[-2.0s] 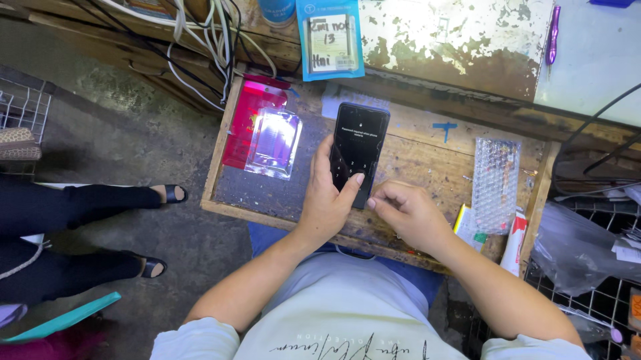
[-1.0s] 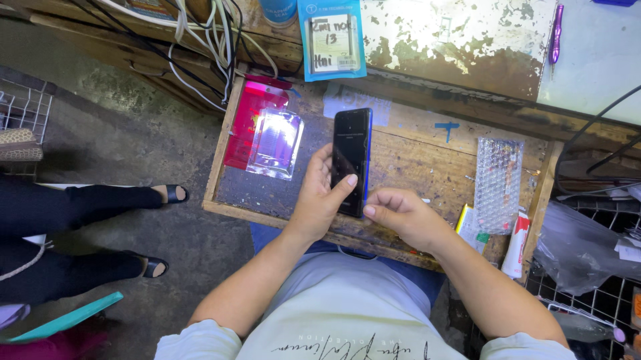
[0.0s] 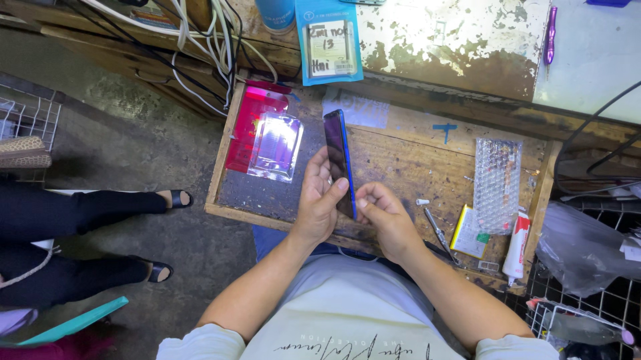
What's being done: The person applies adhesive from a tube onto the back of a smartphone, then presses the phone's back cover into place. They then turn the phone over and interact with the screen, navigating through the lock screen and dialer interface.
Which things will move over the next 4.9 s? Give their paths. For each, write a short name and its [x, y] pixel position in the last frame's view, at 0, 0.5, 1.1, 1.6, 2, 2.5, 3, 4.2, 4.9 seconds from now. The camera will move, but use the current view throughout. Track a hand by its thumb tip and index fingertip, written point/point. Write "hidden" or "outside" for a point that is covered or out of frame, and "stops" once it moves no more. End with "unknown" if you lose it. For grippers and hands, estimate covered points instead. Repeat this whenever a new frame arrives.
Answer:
blue smartphone: [340, 164] [336, 154] [342, 159] [342, 159] [346, 183] [390, 222] [383, 187] [379, 189] [374, 197]
left hand: [347, 182]/[332, 144] [353, 174]/[322, 143] [357, 182]/[328, 146] [363, 187]/[333, 148] [307, 191]/[333, 172] [393, 215]/[403, 193] [376, 181]/[380, 154] [378, 181]/[380, 160] [373, 188]/[377, 167]
right hand: [361, 202]/[360, 197] [361, 202]/[365, 192] [362, 203]/[368, 188] [365, 206]/[368, 184] [389, 198]/[386, 184] [407, 179]/[397, 153] outside [435, 168]/[435, 173] [410, 175]/[415, 178]

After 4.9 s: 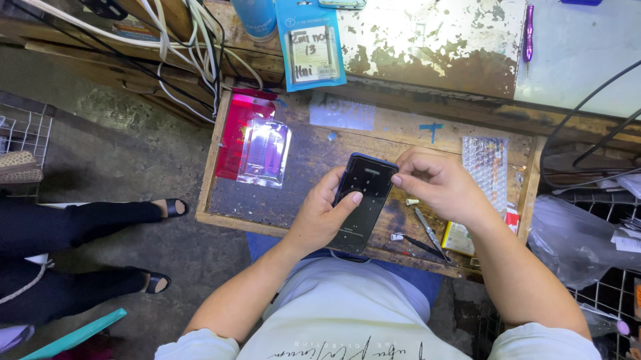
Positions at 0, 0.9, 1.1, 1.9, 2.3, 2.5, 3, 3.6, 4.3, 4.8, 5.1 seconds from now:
blue smartphone: [362, 204] [362, 214] [361, 229] [358, 221] [323, 207] [323, 205] [323, 207] [346, 178] [347, 187] [346, 189] [350, 197]
left hand: [360, 195]/[364, 174] [357, 198]/[363, 172] [354, 203]/[380, 183] [359, 197]/[389, 187] [321, 191]/[363, 180] [318, 196]/[367, 183] [319, 192]/[365, 182] [341, 166]/[339, 146] [343, 176]/[341, 155] [343, 177]/[340, 157] [344, 179]/[353, 163]
right hand: [396, 181]/[402, 183] [404, 184]/[400, 187] [392, 193]/[394, 192] [503, 94]/[499, 90] outside outside outside [379, 189]/[380, 190] [367, 190]/[371, 196] [365, 201]/[372, 197] [372, 196]/[367, 197]

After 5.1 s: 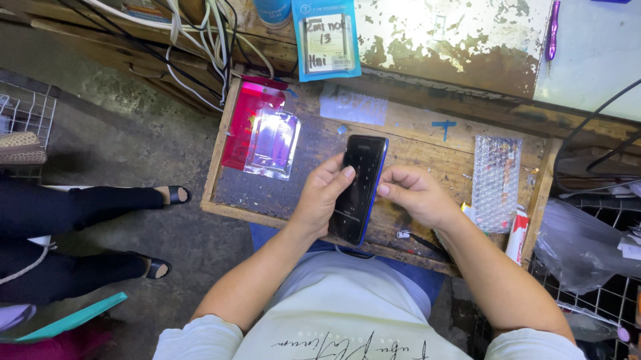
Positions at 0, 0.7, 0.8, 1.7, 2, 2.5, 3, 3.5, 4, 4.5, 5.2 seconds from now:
blue smartphone: [359, 189] [362, 190] [354, 186] [335, 152] [326, 160] [320, 167] [316, 159] [320, 154] [322, 156] [319, 162] [326, 162]
left hand: [354, 170]/[363, 154] [357, 171]/[362, 151] [350, 170]/[350, 148] [324, 134]/[343, 122] [318, 146]/[318, 123] [312, 154]/[309, 132] [307, 148]/[301, 126] [306, 145]/[302, 127] [310, 151]/[301, 131] [302, 155]/[297, 134] [317, 149]/[313, 131]
right hand: [380, 188]/[375, 190] [536, 82]/[532, 86] [633, 5]/[625, 13] outside [578, 1]/outside [440, 32]/outside [447, 56]/[469, 34] [362, 181]/[390, 164] [366, 193]/[394, 177] [353, 211]/[382, 208] [373, 203]/[371, 204]

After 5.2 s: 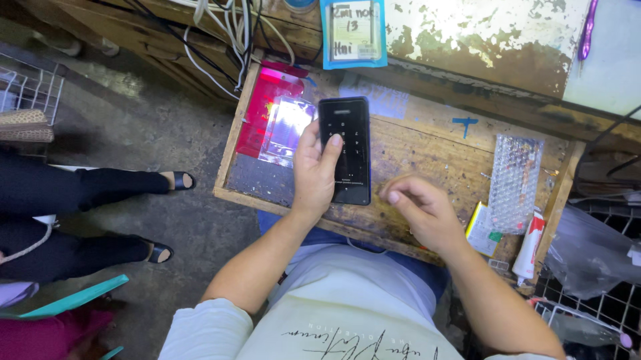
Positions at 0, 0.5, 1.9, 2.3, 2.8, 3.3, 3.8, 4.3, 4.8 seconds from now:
blue smartphone: [346, 150] [368, 155] [369, 173] [366, 162] [361, 155] [398, 186] [384, 148] [388, 153] [386, 156]
left hand: [338, 137]/[334, 118] [366, 142]/[364, 123] [365, 150]/[380, 141] [356, 147]/[361, 129] [351, 144]/[347, 129] [319, 158]/[382, 192] [347, 151]/[397, 156] [352, 159]/[396, 162] [349, 161]/[394, 164]
right hand: [391, 195]/[389, 196] [378, 202]/[381, 206] [375, 214]/[371, 218] [376, 201]/[370, 190] [377, 197]/[387, 176] [431, 160]/[425, 136] [411, 172]/[418, 135] [389, 188]/[404, 155] [389, 189]/[404, 158]

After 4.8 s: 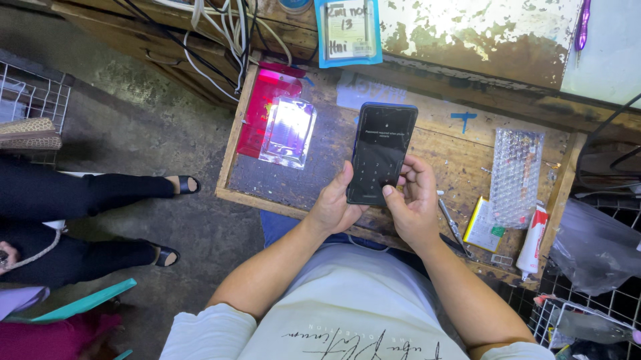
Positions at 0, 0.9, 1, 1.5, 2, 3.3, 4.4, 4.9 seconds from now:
blue smartphone: [381, 154] [376, 152] [375, 152] [369, 149] [367, 146] [367, 150] [373, 153] [376, 156]
left hand: [344, 161]/[389, 162] [338, 160]/[385, 156] [341, 160]/[385, 156] [337, 156]/[374, 151] [335, 154]/[377, 151] [329, 156]/[375, 151] [336, 156]/[379, 152] [342, 160]/[375, 153]
right hand: [385, 187]/[399, 156] [378, 197]/[397, 152] [379, 197]/[396, 153] [380, 199]/[393, 171] [366, 214]/[363, 195] [401, 162]/[410, 134] [404, 127]/[405, 107] [381, 150]/[389, 123]

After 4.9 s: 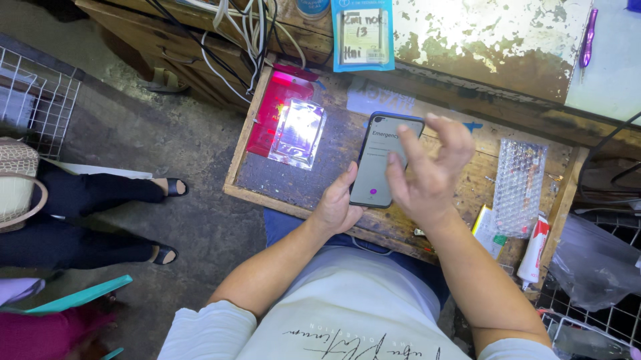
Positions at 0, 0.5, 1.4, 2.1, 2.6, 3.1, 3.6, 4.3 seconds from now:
blue smartphone: [386, 160] [386, 159] [380, 154] [378, 151] [377, 150] [377, 151] [380, 153] [381, 154]
left hand: [352, 162]/[384, 157] [351, 164]/[383, 159] [346, 154]/[384, 154] [343, 153]/[385, 151] [343, 154]/[385, 152] [344, 154]/[385, 151] [345, 156]/[384, 152] [348, 160]/[378, 153]
right hand: [393, 153]/[403, 127] [387, 166]/[399, 142] [398, 185]/[408, 161] [370, 213]/[370, 196] [398, 197]/[404, 178] [403, 189]/[409, 171] [413, 175]/[416, 158] [365, 188]/[377, 157]

